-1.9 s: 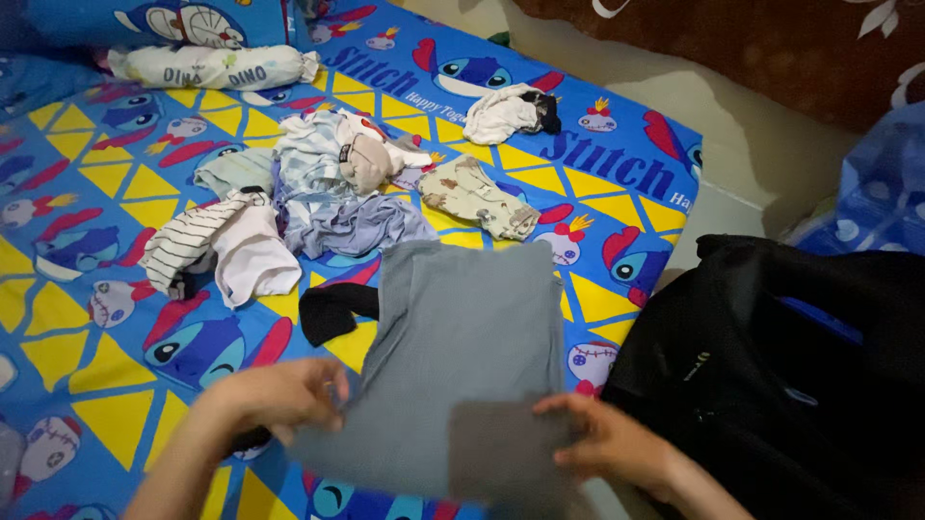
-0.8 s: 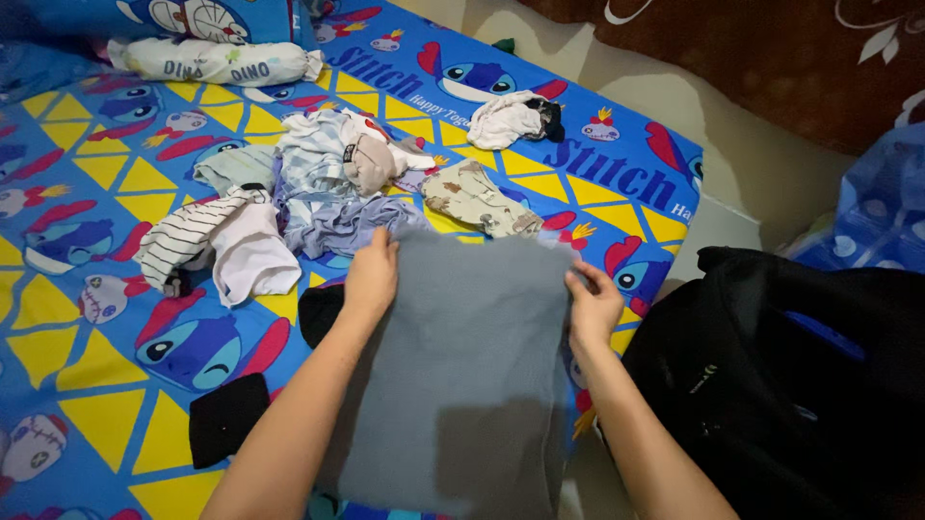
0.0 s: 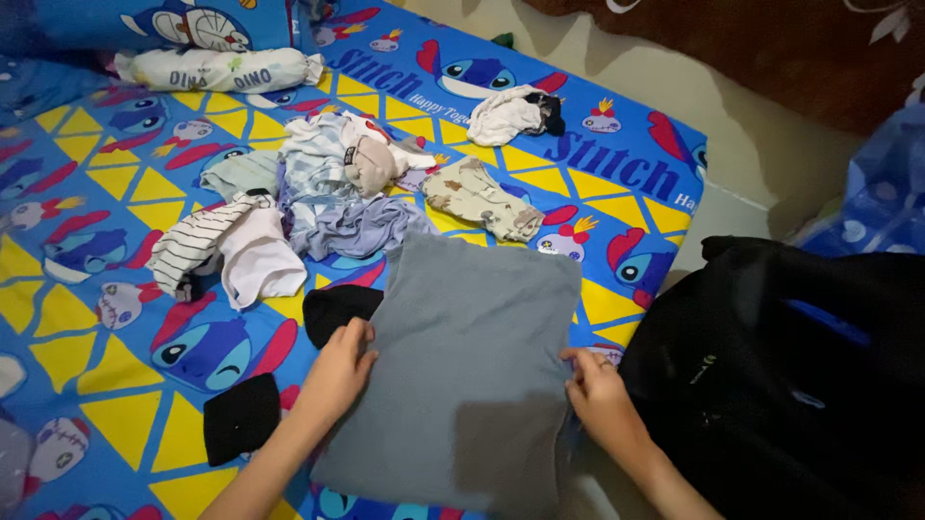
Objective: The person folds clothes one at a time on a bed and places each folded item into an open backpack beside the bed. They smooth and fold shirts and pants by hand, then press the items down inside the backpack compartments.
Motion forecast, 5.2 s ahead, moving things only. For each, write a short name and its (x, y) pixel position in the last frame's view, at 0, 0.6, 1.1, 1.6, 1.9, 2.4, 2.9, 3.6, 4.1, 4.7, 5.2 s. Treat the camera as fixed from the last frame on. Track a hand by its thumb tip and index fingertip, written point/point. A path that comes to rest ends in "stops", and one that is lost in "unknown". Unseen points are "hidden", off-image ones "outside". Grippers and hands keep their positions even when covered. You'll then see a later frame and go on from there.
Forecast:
gray shirt: (460, 373) (466, 371) (482, 324) (481, 308) (481, 311) (480, 320) (478, 320) (497, 318) (461, 313) (465, 325) (537, 280)
left hand: (375, 353)/(368, 332) (338, 488)/(395, 444) (364, 342)/(370, 330) (404, 314)/(386, 302) (391, 295)/(382, 287) (490, 325)/(493, 292) (429, 299)/(413, 254) (500, 387)/(503, 369) (431, 307)/(416, 331) (451, 316)/(457, 298) (567, 368)/(597, 295)
right hand: (567, 383)/(561, 352) (559, 465)/(544, 453) (604, 364)/(594, 357) (551, 319)/(573, 300) (563, 326)/(577, 297) (483, 315)/(491, 284) (553, 329)/(600, 314) (563, 302)/(568, 284) (449, 314)/(449, 299) (486, 326)/(513, 297) (591, 267)/(562, 267)

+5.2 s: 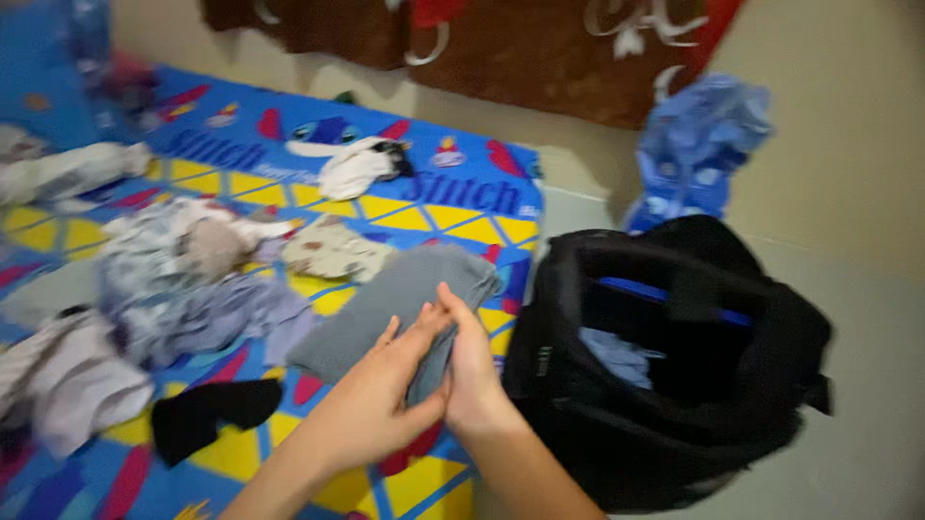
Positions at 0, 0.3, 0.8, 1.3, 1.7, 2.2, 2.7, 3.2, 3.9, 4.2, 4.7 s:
gray shirt: (397, 318) (571, 247) (918, 252) (606, 318) (600, 353) (583, 346) (595, 343) (572, 344) (575, 365) hidden hidden
black backpack: (668, 364) (668, 364) (640, 372) (661, 375) (661, 373) (664, 368) (666, 348) (659, 366) (672, 356) (676, 364) (693, 335)
left hand: (441, 393)/(449, 316) (509, 352)/(527, 313) (552, 322)/(567, 294) (541, 334)/(560, 299) (538, 334)/(561, 280) (552, 324)/(575, 262) (559, 316)/(596, 262) (529, 320)/(562, 267) (551, 323)/(572, 290) (544, 322)/(567, 287) (655, 390)/(635, 340)
right hand: (447, 290)/(424, 298) (652, 216)/(593, 198) (905, 248)/(885, 225) (611, 401)/(579, 317) (594, 410)/(570, 363) (580, 391)/(573, 375) (565, 381)/(542, 362) (605, 386)/(569, 343) (618, 405)/(575, 350) (568, 391)/(544, 371) (565, 375)/(533, 352)

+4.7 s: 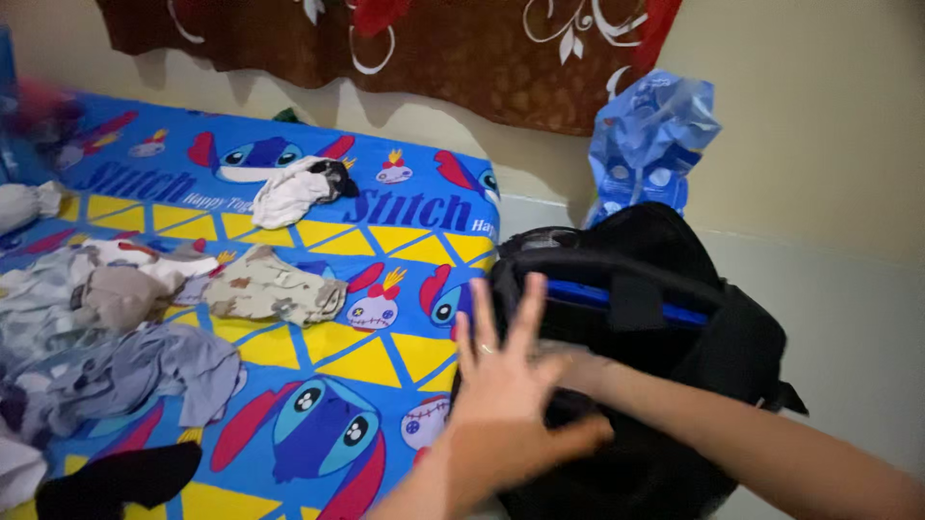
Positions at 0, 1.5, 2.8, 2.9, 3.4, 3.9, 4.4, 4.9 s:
beige patterned shorts: (272, 289) (272, 289) (272, 289) (272, 282) (258, 316) (250, 401) (308, 319) (274, 409)
black backpack: (636, 364) (633, 333) (503, 353) stops
left hand: (599, 430)/(576, 372) (723, 452)/(691, 425) (306, 388)/(279, 344) (310, 382)/(287, 347) (296, 355)/(247, 308) (286, 331)/(291, 307) (253, 404)/(266, 409) (294, 347)/(320, 325)
right hand: (522, 401)/(490, 378) (599, 315)/(530, 290) (340, 340)/(324, 323) (340, 347)/(326, 334) (305, 329)/(296, 311) (278, 363)/(254, 273) (338, 277)/(330, 221) (318, 500)/(271, 485)

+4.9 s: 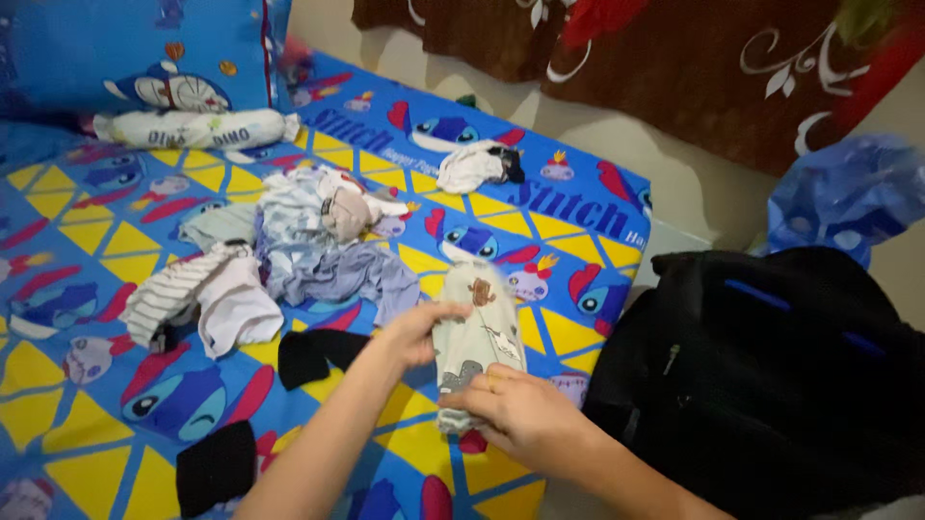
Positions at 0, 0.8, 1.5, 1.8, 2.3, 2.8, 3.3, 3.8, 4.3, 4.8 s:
beige patterned shorts: (477, 344) (472, 396) (474, 367) (473, 362) (469, 358) (492, 325) (771, 309) (759, 353) (701, 393) (682, 379)
black backpack: (759, 383) (759, 383) (759, 383) (759, 383) (759, 383) (759, 383) (759, 383) (825, 396) stops
left hand: (471, 301)/(488, 290) (484, 445)/(506, 386) (460, 368)/(459, 374) (460, 364)/(440, 352) (457, 371)/(429, 343) (478, 316)/(479, 315) (682, 291)/(669, 262) (706, 405)/(668, 381) (698, 433)/(663, 397) (720, 430)/(690, 410)
right hand: (481, 430)/(450, 403) (463, 491)/(444, 477) (474, 357)/(470, 327) (471, 329)/(475, 303) (457, 380)/(464, 338) (475, 374)/(499, 300) (748, 315)/(739, 275) (758, 354)/(746, 332) (686, 385)/(692, 359) (661, 437)/(629, 412)

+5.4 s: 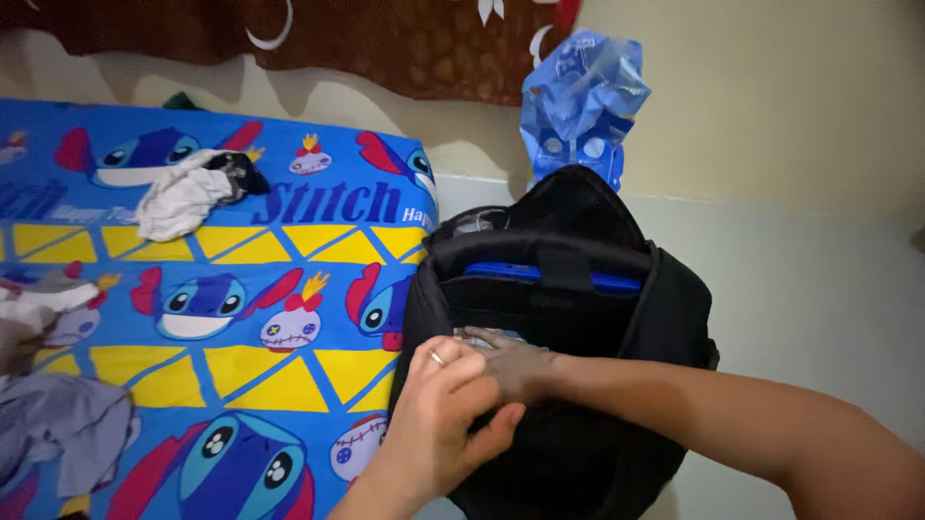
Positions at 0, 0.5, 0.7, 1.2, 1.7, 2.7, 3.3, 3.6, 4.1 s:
white shorts with black trim: (198, 192) (198, 192) (198, 192) (198, 192) (198, 192) (198, 192) (156, 304) (175, 364) (155, 374)
black backpack: (561, 347) (560, 354) (564, 353) (535, 306) stops
left hand: (518, 415)/(489, 409) (457, 383)/(406, 302) (459, 371)/(407, 296) (356, 332)/(308, 282) (222, 355)/(189, 325) (245, 383)/(228, 353) (215, 330)/(102, 285) (153, 325)/(135, 311) (113, 398)/(99, 349)
right hand: (475, 416)/(436, 378) (542, 397)/(493, 384) (535, 393)/(504, 379) (396, 269)/(395, 256) (243, 297)/(228, 264) (190, 267)/(209, 229) (177, 336)/(147, 284) (139, 307)/(141, 265) (197, 213)/(192, 207)

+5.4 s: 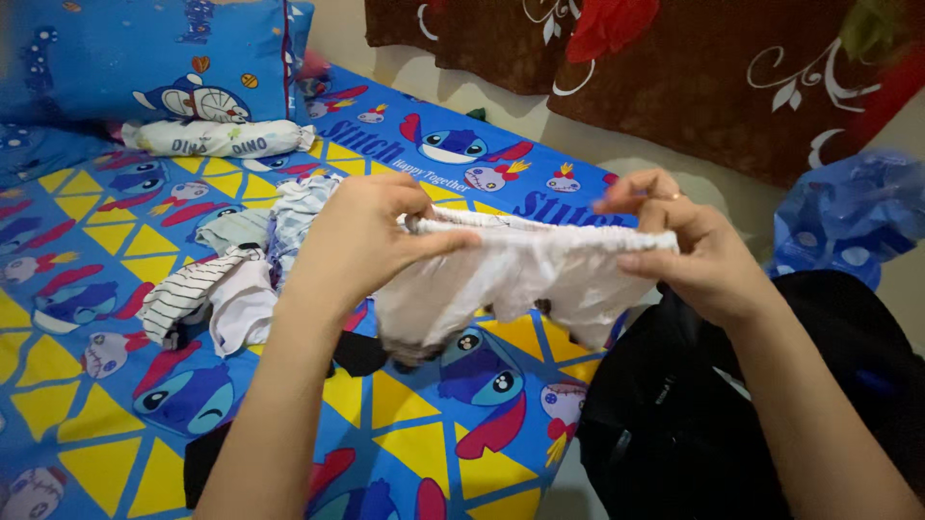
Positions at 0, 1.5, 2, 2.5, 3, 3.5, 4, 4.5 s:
white shorts with black trim: (513, 282) (517, 292) (505, 293) (470, 393) (473, 397) (475, 395) (477, 374) (477, 357)
left hand: (470, 240)/(422, 223) (505, 268)/(491, 192) (504, 265)/(494, 241) (455, 477)/(480, 445) (477, 510)/(505, 444) (475, 489)/(512, 456) (488, 386)/(514, 368) (462, 348)/(445, 335)
right hand: (623, 267)/(662, 264) (543, 256)/(554, 221) (522, 257)/(520, 222) (501, 496)/(490, 460) (501, 358)/(502, 338) (528, 347)/(528, 331) (509, 392)/(490, 395) (496, 352)/(509, 348)

